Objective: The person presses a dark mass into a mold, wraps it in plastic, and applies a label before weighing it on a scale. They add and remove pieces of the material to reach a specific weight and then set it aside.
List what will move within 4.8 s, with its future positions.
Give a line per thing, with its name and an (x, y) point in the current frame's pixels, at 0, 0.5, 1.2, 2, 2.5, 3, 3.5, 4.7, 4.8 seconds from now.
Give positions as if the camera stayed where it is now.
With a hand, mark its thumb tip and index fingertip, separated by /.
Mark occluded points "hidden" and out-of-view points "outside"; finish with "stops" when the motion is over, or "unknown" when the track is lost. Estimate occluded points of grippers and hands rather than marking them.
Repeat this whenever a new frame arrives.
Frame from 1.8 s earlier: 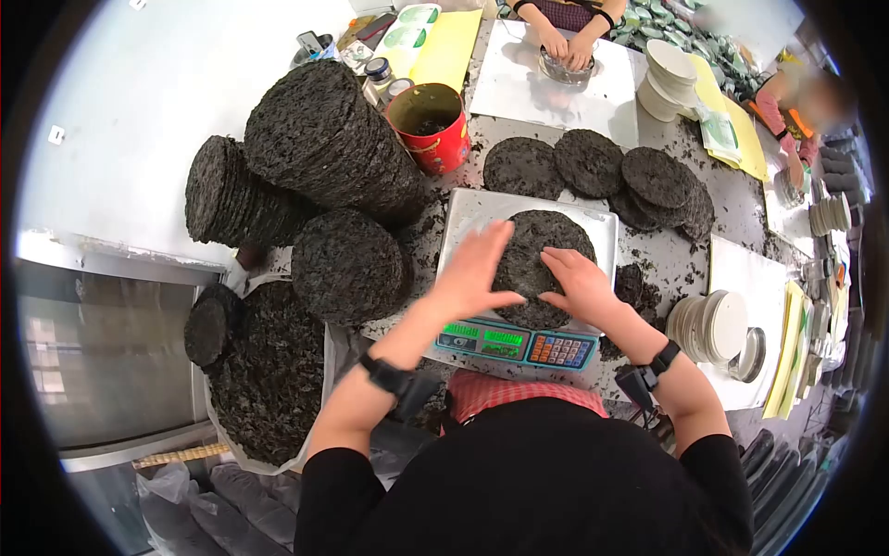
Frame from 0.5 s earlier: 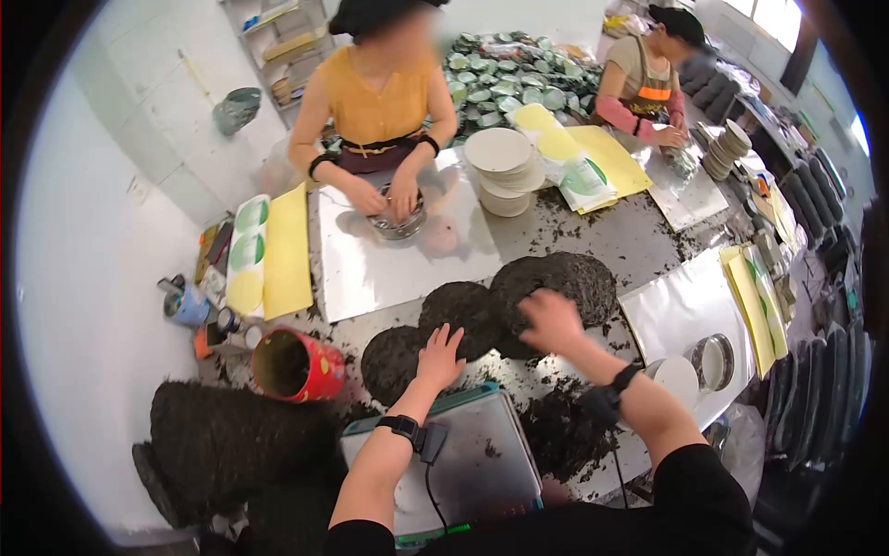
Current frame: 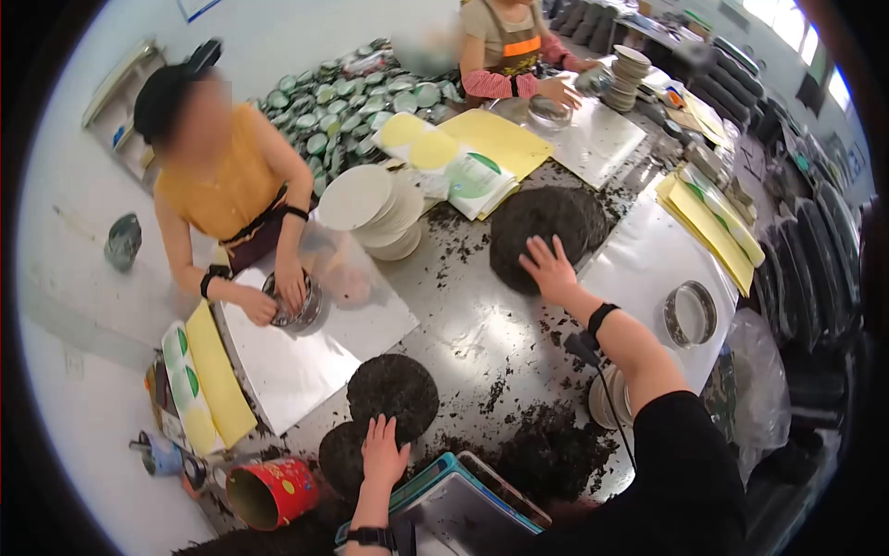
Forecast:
dark round seaweed cake: (539, 234) (559, 205) (559, 205) (559, 205) (559, 205) (559, 205) hidden hidden hidden
small pile of seaweed cakes: (553, 239) (569, 217) stops
dark round seaweed cake: hidden hidden outside outside (447, 555) (447, 555) (443, 540) (349, 429) (349, 429)
small seaweed scrap: hidden hidden (545, 481) (571, 486) (595, 452) outside outside (512, 522) (529, 518)
left hand: (408, 447)/(391, 419) (548, 552)/(547, 524) outside outside outside outside outside outside outside
right hand: (541, 279)/(522, 256) (538, 433)/(527, 404) (552, 485)/(552, 468) (575, 477)/(573, 474) (597, 459)/(599, 445) outside outside (514, 509)/(500, 515) (537, 509)/(521, 511)

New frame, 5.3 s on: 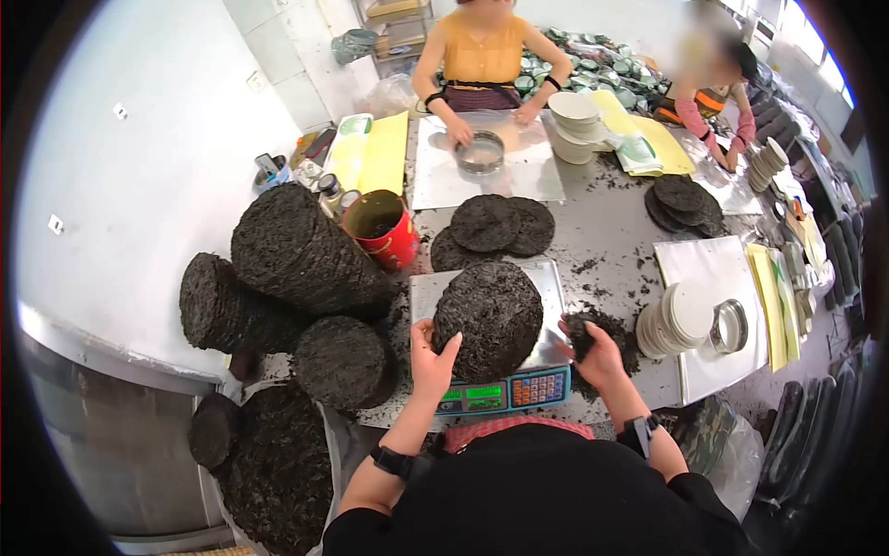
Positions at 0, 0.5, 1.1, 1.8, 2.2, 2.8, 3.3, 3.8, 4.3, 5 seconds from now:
torn dark seaweed cake: (488, 317) (484, 324) (478, 271) (608, 304) (593, 339) (597, 323) (597, 323) (597, 323) (596, 342) (616, 316)
dark round seaweed cake: hidden hidden (490, 328) (490, 328) (490, 328) (504, 314) (543, 284) (486, 226) stops
dark round seaweed cake: (339, 361) (339, 361) (339, 361) (339, 361) (339, 361) (339, 361) (339, 361) (341, 356) (354, 339) (484, 358)
left hand: (456, 336)/(437, 321) (447, 330)/(412, 304) (453, 287)/(450, 281) (464, 309)/(434, 286) (425, 312)/(409, 293) (489, 319)/(461, 286) (512, 266)/(493, 242) (335, 380)/(306, 379) (349, 372)/(335, 365) (435, 330)/(410, 308)
right hand: (589, 325)/(570, 316) (542, 301)/(535, 301) (518, 301)/(524, 271) (633, 310)/(642, 300) (614, 345)/(617, 347) (617, 338)/(622, 339) (572, 273)/(586, 262) (508, 261)/(515, 236) (613, 342)/(633, 332) (642, 327)/(649, 317)

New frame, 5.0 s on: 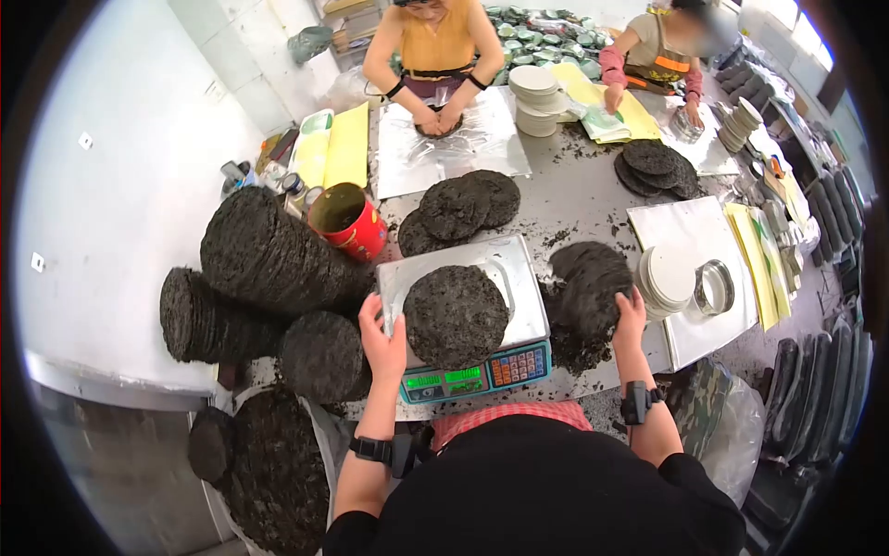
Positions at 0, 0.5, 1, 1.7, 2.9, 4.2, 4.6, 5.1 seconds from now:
torn dark seaweed cake: (590, 285) (480, 292) (466, 292) (559, 293) (494, 320) (510, 262) (541, 294) (569, 272)
dark round seaweed cake: (454, 316) (454, 316) (454, 316) (492, 286) (522, 184) stops
dark round seaweed cake: (324, 356) (324, 356) (324, 356) (324, 356) (313, 341) (454, 293) (454, 293) (462, 297)
left hand: (401, 317)/(374, 296) (445, 306)/(434, 285) (432, 315)/(415, 292) (498, 309)/(491, 274) (308, 372)/(292, 370) (415, 281)/(408, 282) (496, 283)/(490, 279) (432, 309)/(422, 290)
right hand: (619, 294)/(626, 283) (529, 283)/(508, 272) (497, 304)/(500, 286) (574, 296)/(557, 293) (510, 334)/(508, 323) (516, 276)/(509, 266) (550, 305)/(544, 289) (590, 284)/(580, 276)

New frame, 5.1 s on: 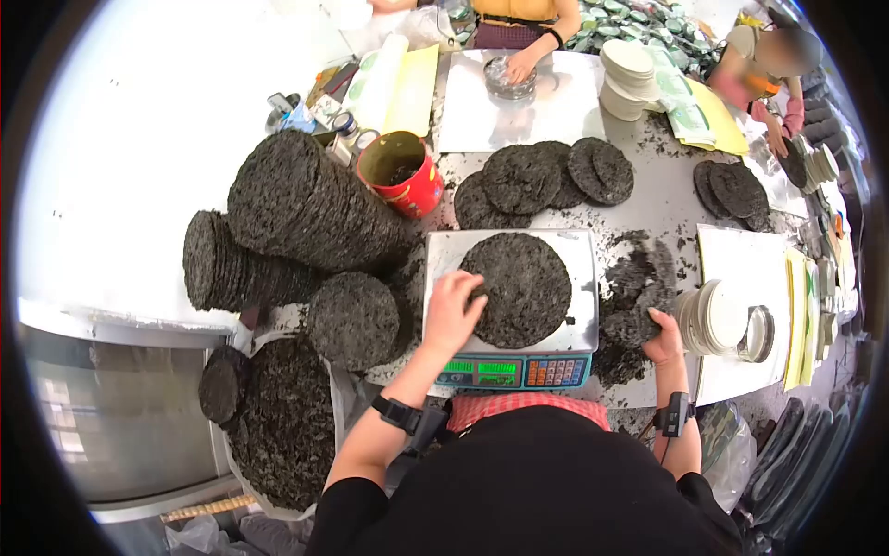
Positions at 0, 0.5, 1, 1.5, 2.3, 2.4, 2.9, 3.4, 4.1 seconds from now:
torn dark seaweed cake: (635, 292) (637, 306) (655, 170) (611, 268) (605, 308) (591, 314) (654, 319) (618, 279) (585, 265)
dark round seaweed cake: (515, 289) (543, 303) (592, 176) stops
dark round seaweed cake: (353, 320) (353, 320) (353, 320) (355, 319) (526, 311) (526, 311) (536, 304) (552, 279) (570, 165)
left hand: (483, 302)/(476, 279) (552, 305)/(549, 300) (541, 304)/(554, 285) (338, 342)/(308, 341) (466, 305)/(428, 279) (484, 309)/(460, 269) (509, 319)/(489, 269) (554, 285)/(533, 238) (558, 241)/(556, 233)
right hand: (652, 311)/(643, 297) (640, 323)/(635, 307) (656, 186)/(658, 181) (628, 288)/(624, 273) (604, 336)/(602, 316) (593, 341)/(588, 319) (654, 327)/(640, 317) (622, 293)/(621, 287) (583, 304)/(587, 283)

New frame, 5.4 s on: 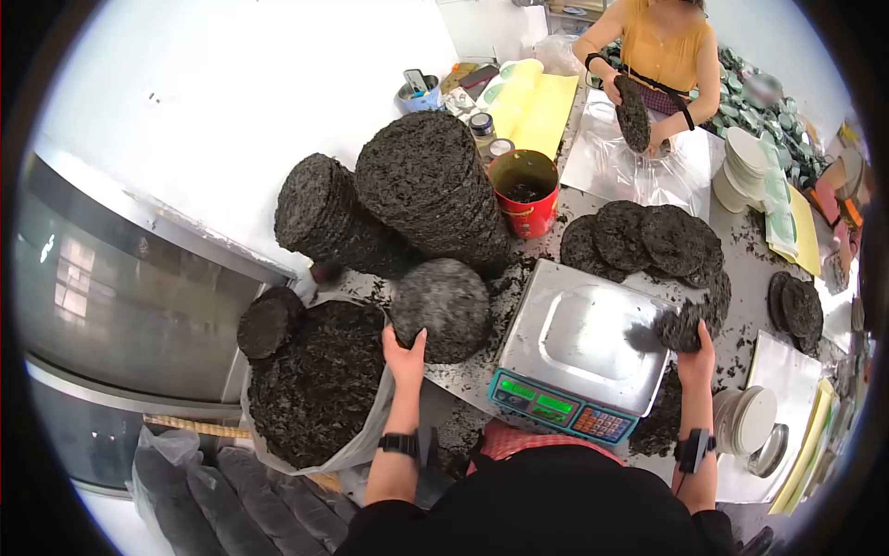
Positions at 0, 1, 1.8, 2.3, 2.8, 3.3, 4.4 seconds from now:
torn dark seaweed cake: (693, 318) (687, 380) (694, 391) (748, 336) (629, 388) (655, 400) hidden
dark round seaweed cake: (440, 306) (603, 347) (663, 359) (737, 277) stops
dark round seaweed cake: hidden (453, 318) (484, 325) (464, 317) (465, 319) (509, 309) (608, 358)
dark round seaweed cake: hidden hidden hidden hidden hidden (449, 338) (464, 315)
left hand: (422, 332)/(397, 321) (429, 324)/(402, 312) (660, 386)/(683, 356) (432, 322)/(409, 310) (428, 322)/(415, 314) (492, 362)/(483, 354) (456, 332)/(424, 306)
right hand: (703, 323)/(694, 313) (691, 395)/(691, 384) (708, 396)/(703, 383) (755, 349)/(746, 338) (637, 400)/(635, 396) (666, 404)/(663, 396) (646, 373)/(660, 365)

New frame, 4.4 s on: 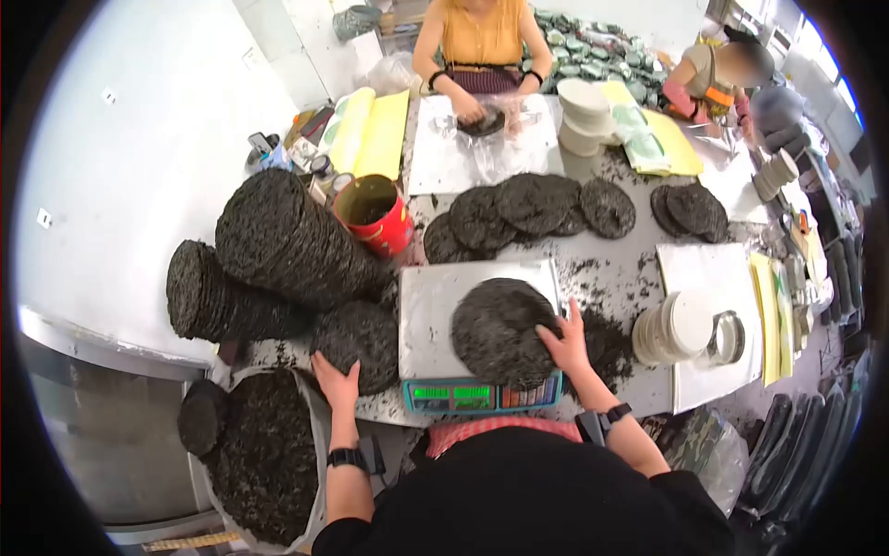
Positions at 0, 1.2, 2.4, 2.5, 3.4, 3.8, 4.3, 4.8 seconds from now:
dark round seaweed cake: (503, 331) (582, 193) stops
dark round seaweed cake: (357, 345) (479, 322) (479, 322) (479, 322) (551, 314) (646, 208) stops
dark round seaweed cake: hidden (348, 354) (348, 354) (348, 354) (348, 354) (351, 353) (354, 353) (429, 327)
ragged seaweed piece: hidden (543, 329) (407, 320) (407, 328) hidden hidden hidden hidden
left hand: (355, 363)/(317, 349) (499, 344)/(488, 308) (392, 292)/(393, 288) (389, 297)/(392, 293) (534, 310)/(527, 283) (375, 318)/(366, 305) (348, 379)/(316, 375) (421, 382)/(418, 363)
right hand: (543, 329)/(555, 316) (573, 347)/(573, 323) (528, 303)/(546, 274) (525, 292)/(527, 269) (582, 332)/(582, 327) (681, 235)/(665, 232) (585, 351)/(607, 323) (592, 348)/(605, 337)

